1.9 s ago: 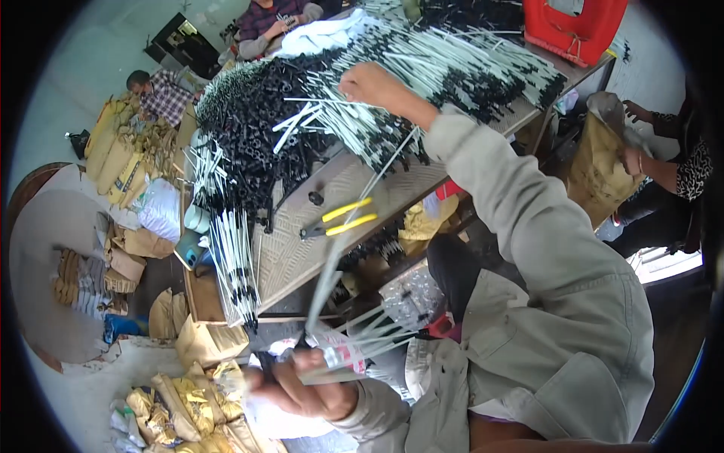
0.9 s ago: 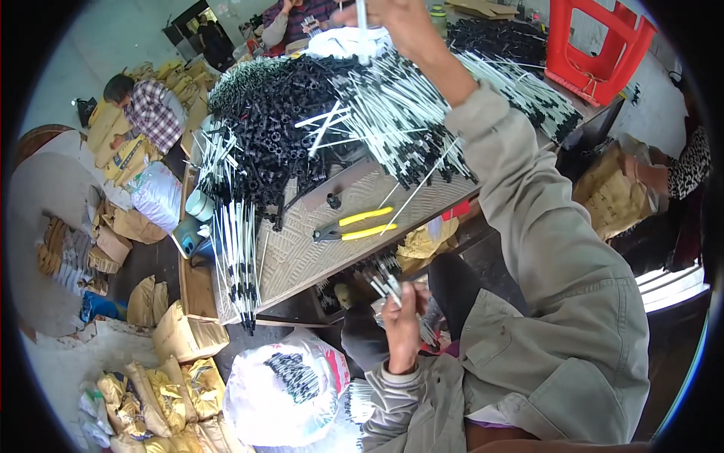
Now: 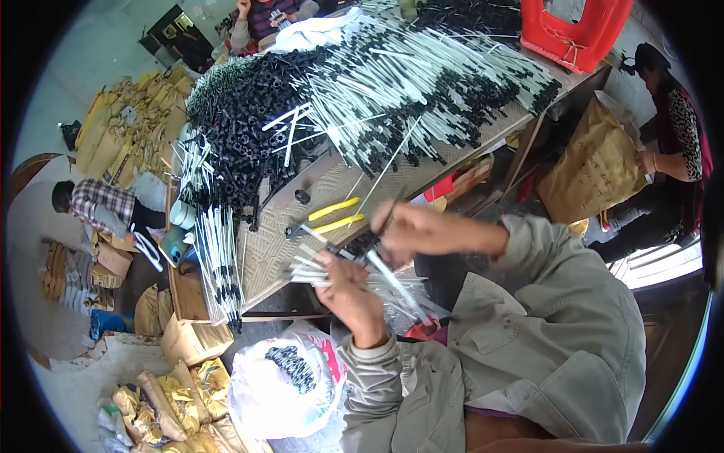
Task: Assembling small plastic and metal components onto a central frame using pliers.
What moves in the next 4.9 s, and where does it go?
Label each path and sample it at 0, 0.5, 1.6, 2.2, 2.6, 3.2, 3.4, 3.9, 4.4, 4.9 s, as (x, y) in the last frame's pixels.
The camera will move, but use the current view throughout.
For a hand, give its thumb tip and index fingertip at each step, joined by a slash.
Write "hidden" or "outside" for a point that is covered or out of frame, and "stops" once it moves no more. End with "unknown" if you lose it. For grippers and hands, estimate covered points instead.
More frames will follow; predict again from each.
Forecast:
bundle of white umbrella ribs with black tips: (351, 279) (360, 317) (383, 256) (331, 306) (330, 296) (342, 297) (347, 293) (365, 293) (359, 268) (326, 296)
white umbrella rib with black joint: hidden hidden hidden hidden hidden hidden hidden (311, 16) (426, 213) (371, 265)
left hand: (324, 256)/(336, 266) (335, 310)/(352, 288) (360, 238)/(367, 224) (299, 290)/(304, 288) (301, 291)/(306, 273) (316, 284)/(325, 271) (320, 279)/(329, 266) (343, 273)/(350, 264) (320, 250)/(331, 241) (295, 286)/(293, 278)
right hand: (384, 227)/(381, 226) (346, 79)/(349, 75) (430, 254)/(433, 246) (316, 110)/(327, 98) (319, 92)/(326, 86) (317, 90)/(324, 90) (326, 81)/(331, 82) (312, 4)/(316, 5) (416, 190)/(417, 192) (355, 231)/(360, 226)

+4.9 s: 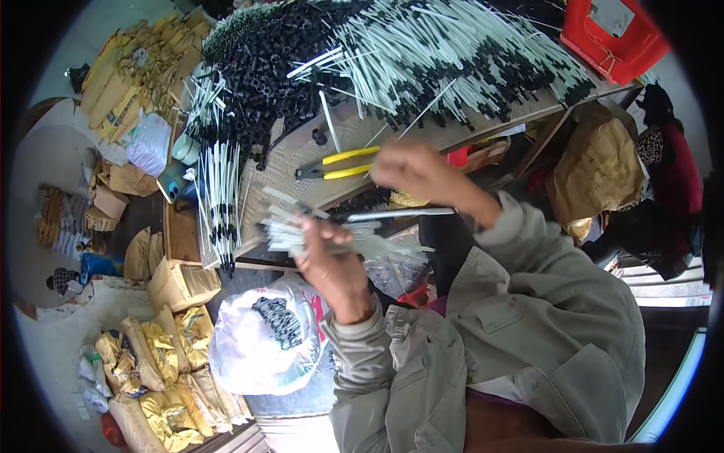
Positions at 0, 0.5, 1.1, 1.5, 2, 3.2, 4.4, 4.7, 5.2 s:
bundle of white umbrella ribs with black tips: (337, 240) (342, 265) (392, 211) (385, 231) (344, 255) (360, 219) (334, 277) (353, 251) (319, 255)
white umbrella rib with black joint: (330, 121) (298, 102) (454, 232) (444, 241) hidden hidden hidden hidden hidden
thin white rod: (428, 109) (428, 109) (428, 109) (428, 109) (426, 124) hidden hidden hidden hidden
yellow-handled pliers: (336, 166) (336, 166) (336, 166) (336, 166) (336, 166) (336, 166) (369, 156) (378, 155) (378, 155)
left hand: (305, 225)/(304, 216) (318, 244)/(330, 231) (366, 181)/(377, 171) (370, 210)/(364, 203) (331, 245)/(327, 230) (389, 235)/(386, 223) (384, 273)/(372, 251) (390, 252)/(384, 233) (332, 232)/(333, 205)
right hand: (377, 176)/(382, 172) (349, 66)/(355, 64) (451, 222)/(447, 231) (422, 231)/(422, 242) (422, 161)/(406, 151) (375, 234)/(371, 218) (391, 164)/(376, 153) (372, 218)/(342, 200) (393, 275)/(399, 300)

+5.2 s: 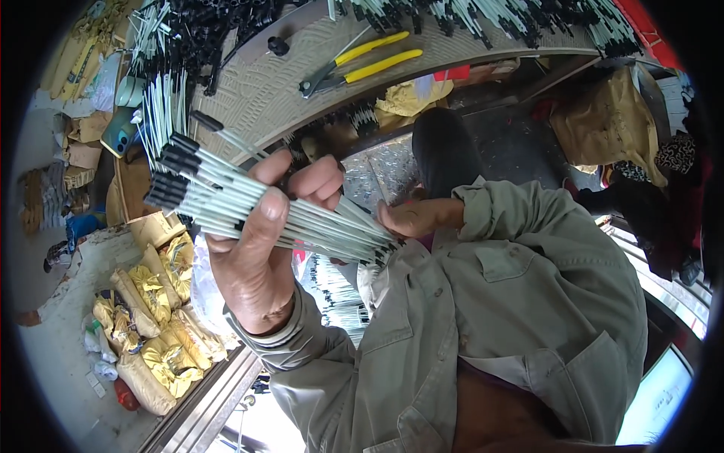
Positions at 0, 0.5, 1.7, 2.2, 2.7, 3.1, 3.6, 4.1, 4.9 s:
bundle of white umbrella ribs with black tips: (271, 210) (339, 292) (276, 155) (255, 129) (254, 130) (256, 124) (252, 126) (245, 131) (241, 132)
left hand: (269, 209)/(274, 157) (374, 334)/(398, 316) (305, 174)/(306, 154) (278, 141)/(281, 125) (279, 142)/(281, 125) (278, 139)/(281, 117) (273, 135)/(275, 119) (263, 137)/(257, 121) (251, 152)/(240, 131)
right hand: (370, 218)/(378, 244) (355, 183)/(283, 191) (257, 29)/(259, 41) (269, 10)/(265, 5) outside outside outside (273, 105)/(247, 100) (265, 117)/(242, 112)

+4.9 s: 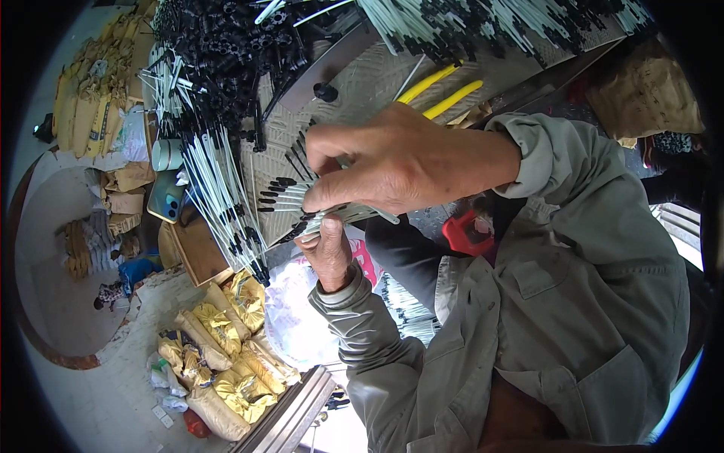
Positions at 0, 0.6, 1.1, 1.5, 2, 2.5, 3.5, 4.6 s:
bundle of white umbrella ribs with black tips: (311, 198) (300, 200) (298, 200) (299, 201) (313, 208) (326, 197) stops
thin metal wire: (345, 168) (338, 179) hidden hidden hidden (339, 196) (335, 174) (327, 176)
left hand: (329, 220)/(308, 195) (323, 222)/(312, 193) (328, 221)/(314, 198) (335, 226)/(326, 200) (362, 223)/(338, 199) (355, 206)/(349, 183) (362, 199)/(355, 179) (358, 196)/(352, 180)
right hand: (345, 195)/(323, 198) (348, 204)/(324, 200) (349, 208)/(344, 199) (349, 212)/(338, 206) (338, 216)/(315, 213) (325, 16)/(329, 14) (243, 64)/(251, 67) (259, 55)/(263, 59)

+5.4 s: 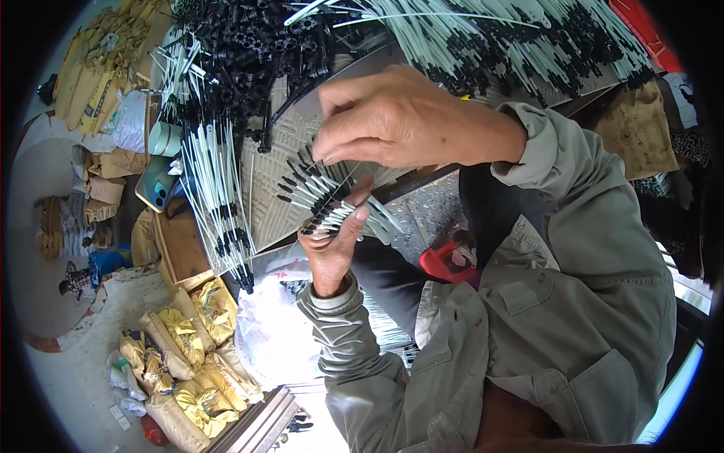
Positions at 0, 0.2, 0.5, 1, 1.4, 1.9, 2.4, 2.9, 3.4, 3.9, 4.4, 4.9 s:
bundle of white umbrella ribs with black tips: (330, 202) (331, 204) (331, 205) (333, 202) (328, 206) (328, 204) (330, 210) (327, 219) (324, 217) (326, 224) (322, 227) (325, 234)
thin metal wire: (337, 190) (339, 193) (343, 192) (346, 191) (334, 201) (332, 202) (333, 217) (326, 236) (329, 238) (331, 246) stops
thin metal wire: hidden hidden hidden hidden (318, 162) (313, 165) (306, 177) (306, 187) (298, 191) (298, 199) (299, 207) (299, 215)
left hand: (364, 208)/(357, 189) (367, 209)/(360, 189) (368, 210)/(361, 188) (369, 211)/(363, 189) (366, 211)/(358, 190) (364, 214)/(353, 195) (367, 217)/(360, 198) (365, 226)/(361, 206) (369, 224)/(360, 207) (370, 231)/(365, 216) (371, 237)/(368, 215) (361, 239)/(347, 217)
right hand: (336, 160)/(332, 150) (342, 158)/(337, 148) (345, 158)/(335, 148) (342, 159)/(336, 149) (329, 165)/(317, 159) (319, 173)/(309, 167) (314, 189)/(307, 175) (320, 186)/(325, 174) (314, 188)/(313, 180) (310, 209)/(304, 201) (306, 216)/(301, 207) (313, 222)/(304, 214)

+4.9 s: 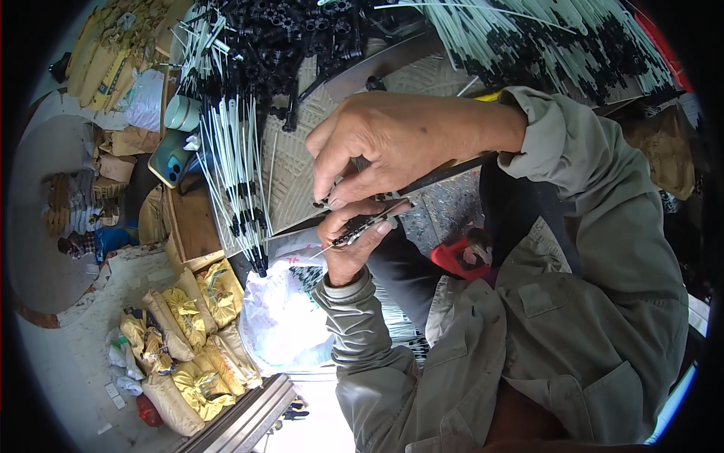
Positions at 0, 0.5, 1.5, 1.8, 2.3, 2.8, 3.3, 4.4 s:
bundle of white umbrella ribs with black tips: (353, 217) (354, 225) (364, 235) (361, 241) (363, 221) (375, 220) (372, 224) hidden
thin metal wire: (355, 231) (356, 238) (362, 244) (361, 247) (368, 221) (377, 221) (362, 230) hidden
thin metal wire: (330, 195) (319, 208) (328, 216) (320, 223) hidden hidden hidden hidden
left hand: (387, 226)/(374, 203) (393, 231)/(387, 215) (398, 240)/(385, 211) (393, 241)/(375, 211) (328, 257)/(401, 206) (328, 211)/(369, 184) (367, 204)/(327, 185) (353, 225)/(333, 210)
right hand: (346, 202)/(335, 194) (333, 205)/(336, 194) (341, 215)/(352, 203) (348, 212)/(357, 203) (345, 204)/(345, 195) (360, 212)/(355, 197) (357, 207)/(366, 193) (356, 216)/(355, 200)

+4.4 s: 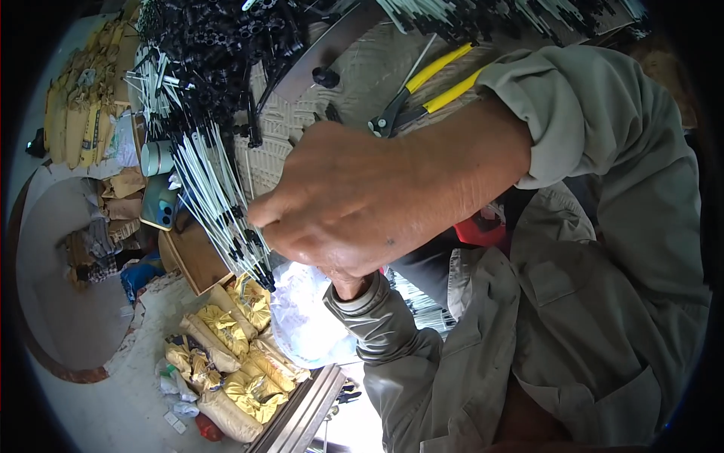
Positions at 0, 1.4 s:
left hand: (345, 225)/(322, 214) (318, 317)/(384, 190)
right hand: (316, 249)/(310, 235) (355, 192)/(350, 181)

